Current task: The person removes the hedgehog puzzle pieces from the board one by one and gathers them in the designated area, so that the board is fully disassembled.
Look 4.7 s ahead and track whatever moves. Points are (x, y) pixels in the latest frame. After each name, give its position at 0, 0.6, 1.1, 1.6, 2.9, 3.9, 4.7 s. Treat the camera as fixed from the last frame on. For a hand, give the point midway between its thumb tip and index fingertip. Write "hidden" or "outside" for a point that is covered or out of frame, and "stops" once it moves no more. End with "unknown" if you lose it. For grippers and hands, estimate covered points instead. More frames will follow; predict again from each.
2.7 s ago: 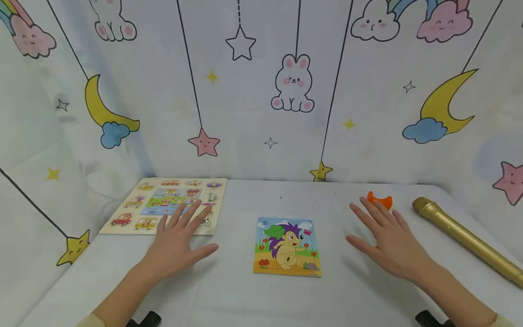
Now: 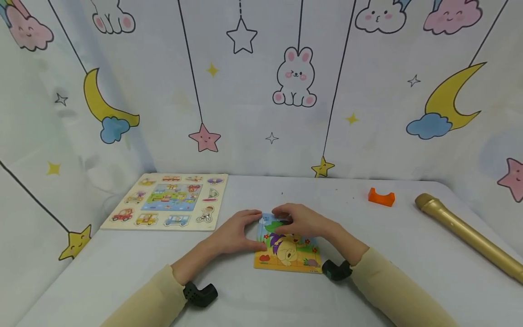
puzzle corner piece with blue sky and green leaves: (269, 223) (269, 223) (269, 223) (269, 223) (271, 222) (278, 211) (323, 221)
right hand: (274, 223) (268, 222) (270, 226) (270, 226) (269, 225) (278, 207) (321, 214)

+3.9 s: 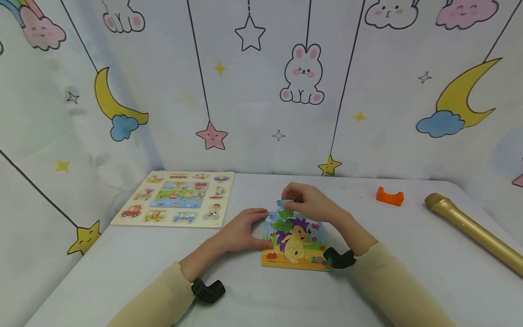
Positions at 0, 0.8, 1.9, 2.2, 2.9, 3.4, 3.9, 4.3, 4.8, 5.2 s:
puzzle corner piece with blue sky and green leaves: (285, 209) (330, 219) (337, 222) stops
right hand: (285, 205) (328, 213) (336, 219) (335, 216) (311, 207) (295, 220) (293, 228) stops

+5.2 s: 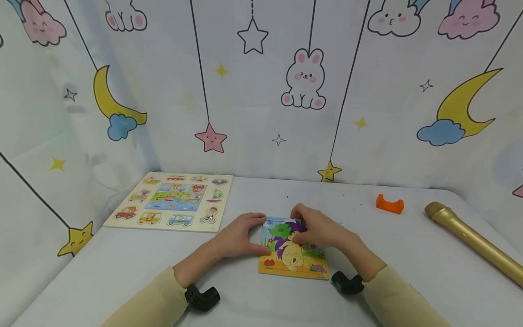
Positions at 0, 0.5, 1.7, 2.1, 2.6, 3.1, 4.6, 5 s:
puzzle piece with purple spikes and leaves: (291, 226) (290, 226) (314, 216) (337, 224) (353, 228) stops
right hand: (293, 231) (295, 226) (318, 213) (340, 220) (356, 224) (360, 227) (359, 232) (357, 225)

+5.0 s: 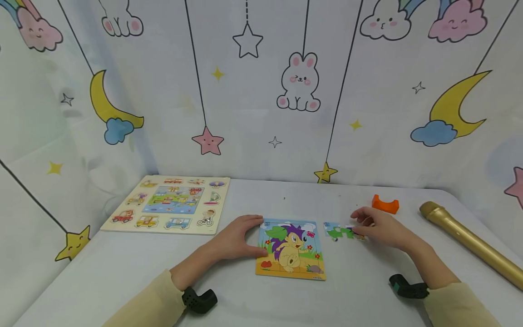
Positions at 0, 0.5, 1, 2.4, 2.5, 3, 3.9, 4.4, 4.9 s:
puzzle corner piece with cloud and pink butterfly: (306, 232) (306, 232) (306, 232) (306, 232) (306, 232) (307, 228) (309, 226) (325, 213) (355, 218)
right hand: (353, 226) (330, 220) (306, 226) (302, 234) (302, 234) (302, 233) (305, 223) (322, 211) (351, 214)

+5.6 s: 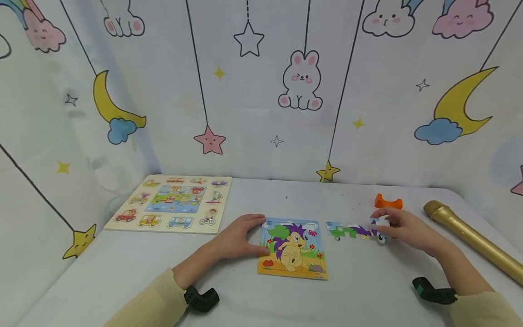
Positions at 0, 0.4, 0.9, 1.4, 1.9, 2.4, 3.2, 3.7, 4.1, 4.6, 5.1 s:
right hand: (377, 226) (376, 229) (376, 231) (377, 233) (376, 233) (378, 234) (376, 228) (346, 217) (305, 221) (282, 238) (279, 242)

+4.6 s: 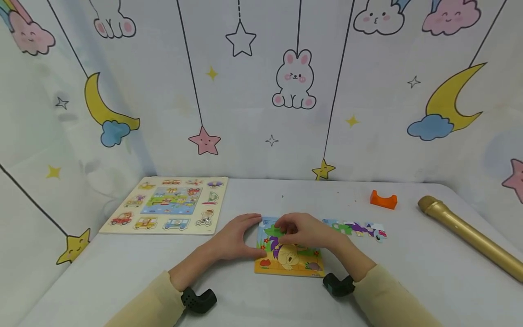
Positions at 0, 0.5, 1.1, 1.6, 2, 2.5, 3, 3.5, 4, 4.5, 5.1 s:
puzzle edge piece with red flowers: (268, 244) (268, 244) (269, 243) (269, 241) (272, 237) (294, 219) (332, 240) (336, 244) stops
right hand: (279, 236) (276, 241) (275, 239) (274, 237) (278, 231) (300, 215) (334, 235) (340, 241) (340, 242) (342, 244) (338, 235)

